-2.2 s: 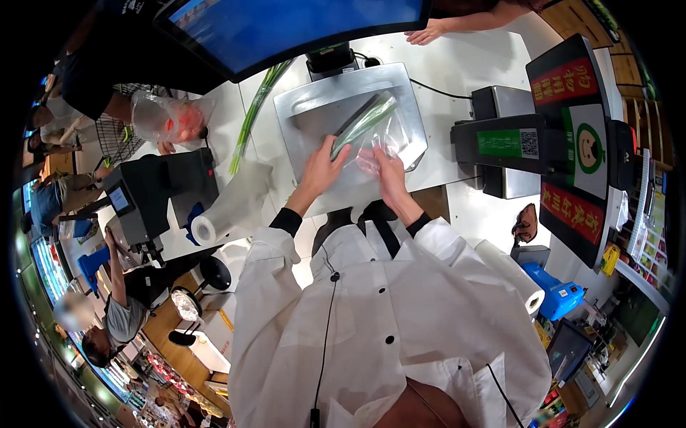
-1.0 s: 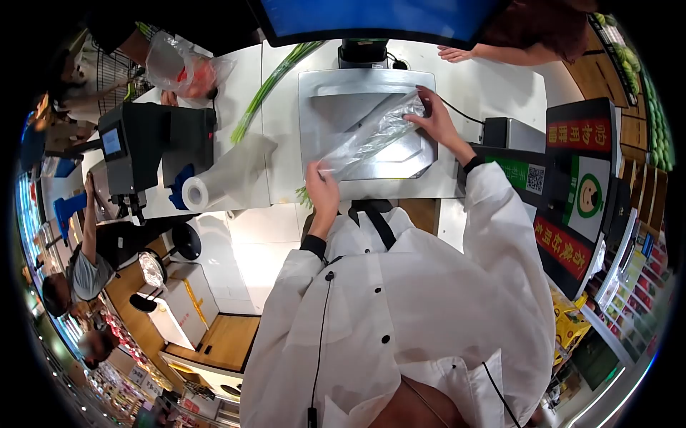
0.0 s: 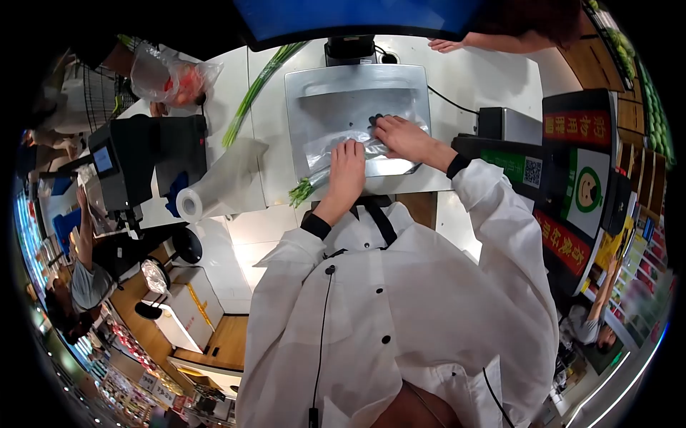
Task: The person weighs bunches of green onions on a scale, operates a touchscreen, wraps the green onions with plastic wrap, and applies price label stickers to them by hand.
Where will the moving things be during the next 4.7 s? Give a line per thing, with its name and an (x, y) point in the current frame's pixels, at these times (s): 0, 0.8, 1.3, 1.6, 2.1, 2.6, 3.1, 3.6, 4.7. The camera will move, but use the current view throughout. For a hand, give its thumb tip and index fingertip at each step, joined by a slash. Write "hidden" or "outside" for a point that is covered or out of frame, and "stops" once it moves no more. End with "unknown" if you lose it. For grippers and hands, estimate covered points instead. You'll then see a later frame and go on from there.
green onion bunch in clear plastic: (362, 162) (362, 187) (335, 171) (343, 170) (360, 160) (355, 119) (365, 126) (384, 129) (476, 81)
white price label sticker: hidden hidden (426, 167) (425, 171) (422, 182) (377, 127) (384, 136) hidden hidden
left hand: (358, 160)/(360, 144) (367, 206)/(354, 201) (333, 192)/(323, 197) (341, 188)/(330, 190) (345, 144)/(353, 173) (314, 121)/(353, 158) (321, 122)/(368, 156) (363, 147)/(381, 141) (306, 127)/(304, 126)
right hand: (386, 151)/(379, 134) (401, 183)/(397, 163) (422, 175)/(431, 165) (419, 169)/(424, 163) (425, 188)/(420, 176) (394, 135)/(377, 126) (381, 151)/(379, 131) (376, 155)/(380, 124) (464, 80)/(480, 81)

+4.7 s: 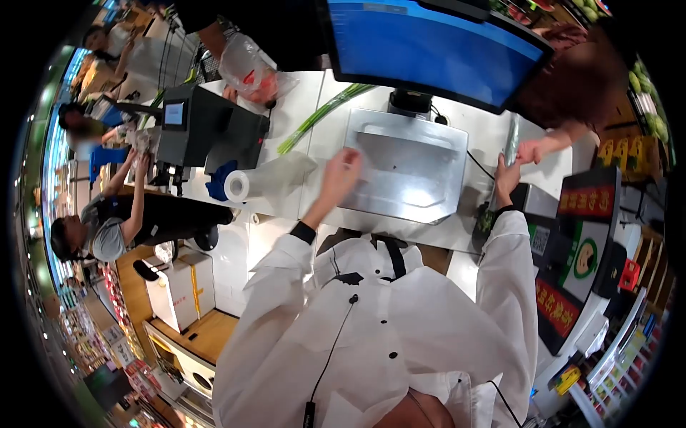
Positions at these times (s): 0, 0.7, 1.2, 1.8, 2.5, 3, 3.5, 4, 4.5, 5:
long green onion bunch: (318, 113) (331, 112) (339, 105) (395, 150) (400, 156) stops
left hand: (359, 157)/(357, 156) (317, 125)/(314, 119) (342, 114)/(335, 116) (404, 233)/(404, 211) (356, 219)/(357, 211) (343, 198)/(346, 195) (330, 201)/(335, 197) (319, 208)/(325, 206) (351, 209)/(356, 209) (366, 208)/(368, 208)
right hand: (500, 152)/(514, 156) (465, 218)/(476, 205) (366, 159)/(368, 150) (403, 176)/(408, 163) (434, 184)/(443, 167) (427, 227)/(432, 216) (377, 122)/(377, 103) (370, 122)/(371, 111) (447, 249)/(454, 244) (439, 223)/(447, 216)

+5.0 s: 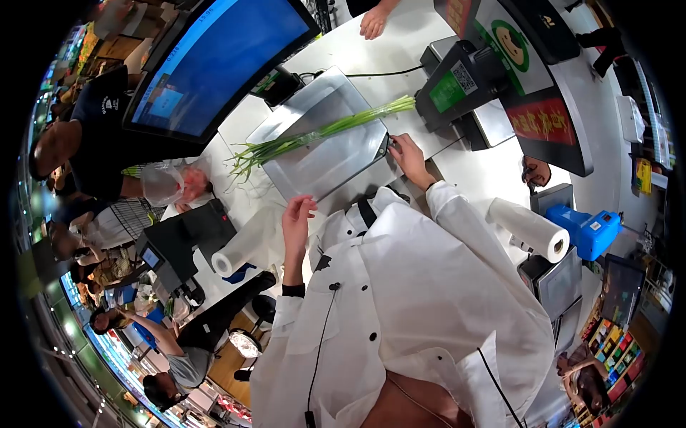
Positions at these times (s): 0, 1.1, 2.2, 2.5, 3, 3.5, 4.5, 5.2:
roll of clear plastic wrap: (243, 243) (243, 243) (199, 298) (209, 309) (223, 319) (230, 309) (226, 278) (221, 311)
white price label sticker: hidden (354, 159) (225, 178) (254, 195) (246, 188) (236, 179) hidden hidden
left hand: (305, 199)/(310, 197) (295, 215)/(288, 214) (197, 312)/(202, 269) (204, 324)/(204, 280) (215, 330)/(206, 290) (214, 317)/(207, 284) (208, 282)/(217, 252) (212, 296)/(212, 273)
right hand: (390, 150)/(391, 138) (361, 163)/(360, 153) (240, 222)/(232, 181) (241, 209)/(251, 193) (238, 244)/(242, 240) (237, 220)/(245, 181) (268, 206)/(265, 203) (250, 235)/(247, 229)

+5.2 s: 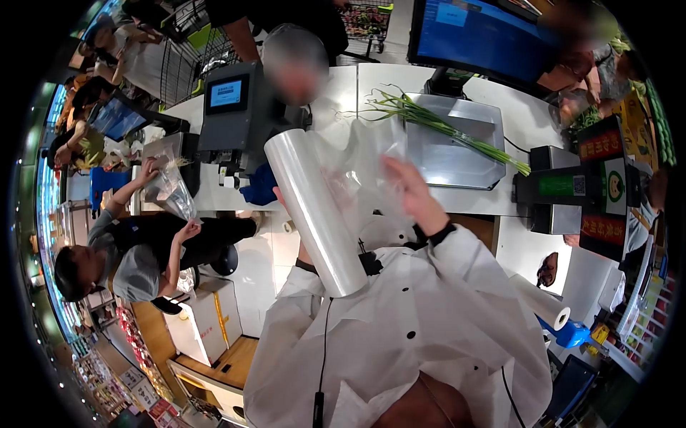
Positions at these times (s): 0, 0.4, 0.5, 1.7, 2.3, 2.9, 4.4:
roll of clear plastic wrap: (316, 212) (318, 213) (316, 213) (289, 210) (332, 158) (338, 160) (338, 160)
clear plastic wrap sheet: (370, 177) (414, 158) (416, 157) (513, 151) (557, 198) (550, 163) (519, 137)
white price label sticker: hidden (505, 54) (513, 57) hidden (621, 147) (583, 101) hidden
left hand: (272, 192)/(316, 165) (284, 199)/(326, 182) (286, 198)/(327, 182) (261, 220)/(302, 185) (352, 165)/(334, 159) (472, 176)/(462, 144) (476, 126)/(474, 126)
right hand: (389, 164)/(385, 157) (482, 98)/(504, 69) (493, 100)/(512, 72) (595, 152)/(610, 147) (592, 182)/(616, 159) (575, 148)/(581, 114) (561, 95)/(582, 88)

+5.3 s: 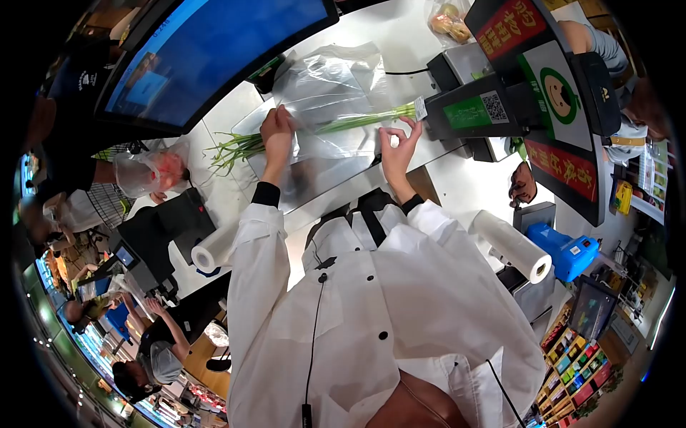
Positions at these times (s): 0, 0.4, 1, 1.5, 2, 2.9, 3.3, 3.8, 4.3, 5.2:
long green onion bunch: (322, 128) (322, 128) (331, 127) (330, 145) (312, 154) (298, 164) (301, 164) (295, 164) (298, 179) (299, 169)
clear plastic wrap sheet: (332, 102) (334, 96) (338, 89) (328, 112) (313, 134) (308, 162) (309, 176) (307, 179) (316, 195) (314, 179)
white price label sticker: (420, 108) (406, 73) (351, 91) (345, 117) (336, 110) (304, 133) (303, 128) (300, 126) (307, 147) (306, 133)
left hand: (281, 106)/(288, 118) (288, 97)/(273, 86) (328, 136)/(325, 120) (317, 155)/(312, 146) (298, 168)/(302, 160) (300, 181)/(288, 174) (299, 203)/(288, 187) (294, 203)/(277, 185) (304, 217)/(277, 194) (304, 202)/(280, 186)
right hand: (380, 131)/(414, 115) (393, 106)/(408, 79) (366, 126)/(356, 95) (377, 134)/(352, 115) (376, 154)/(345, 114) (355, 170)/(313, 136) (351, 172)/(314, 132) (341, 179)/(312, 127) (361, 195)/(317, 147) (360, 170)/(318, 133)

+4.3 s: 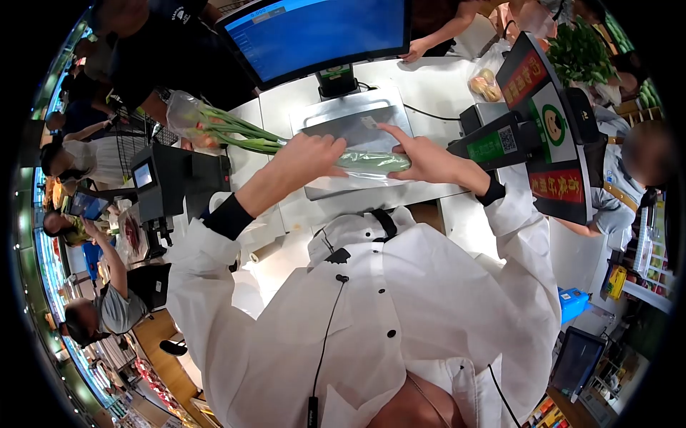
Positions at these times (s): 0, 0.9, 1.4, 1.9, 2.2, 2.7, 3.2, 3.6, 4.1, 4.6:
long green onion bunch: (341, 159) (342, 155) (347, 159) (350, 164) (347, 170) (333, 170) (340, 176) (335, 179) (341, 184) (354, 184)
clear plastic wrap sheet: (362, 162) (362, 153) (366, 157) (366, 164) (360, 170) (352, 170) (354, 175) (354, 177) (355, 181) (369, 181)
white price label sticker: (369, 122) (368, 116) (360, 117) (357, 132) (360, 134) (355, 139) (353, 138) (363, 142) (358, 147) (365, 143)
left hand: (345, 178)/(330, 152) (347, 170)/(331, 151) (349, 178)/(341, 166) (349, 187)/(336, 178) (344, 187)/(326, 176) (318, 183)/(310, 171) (337, 197)/(336, 189) (314, 187)/(310, 179) (339, 204)/(339, 188) (373, 200)/(363, 197)
right hand: (396, 174)/(377, 123) (398, 160)/(378, 117) (402, 162)/(374, 119) (391, 160)/(365, 129) (396, 163)/(371, 134) (391, 179)/(365, 141) (394, 178)/(368, 140) (397, 184)/(376, 145) (397, 167)/(368, 148) (405, 172)/(376, 146)

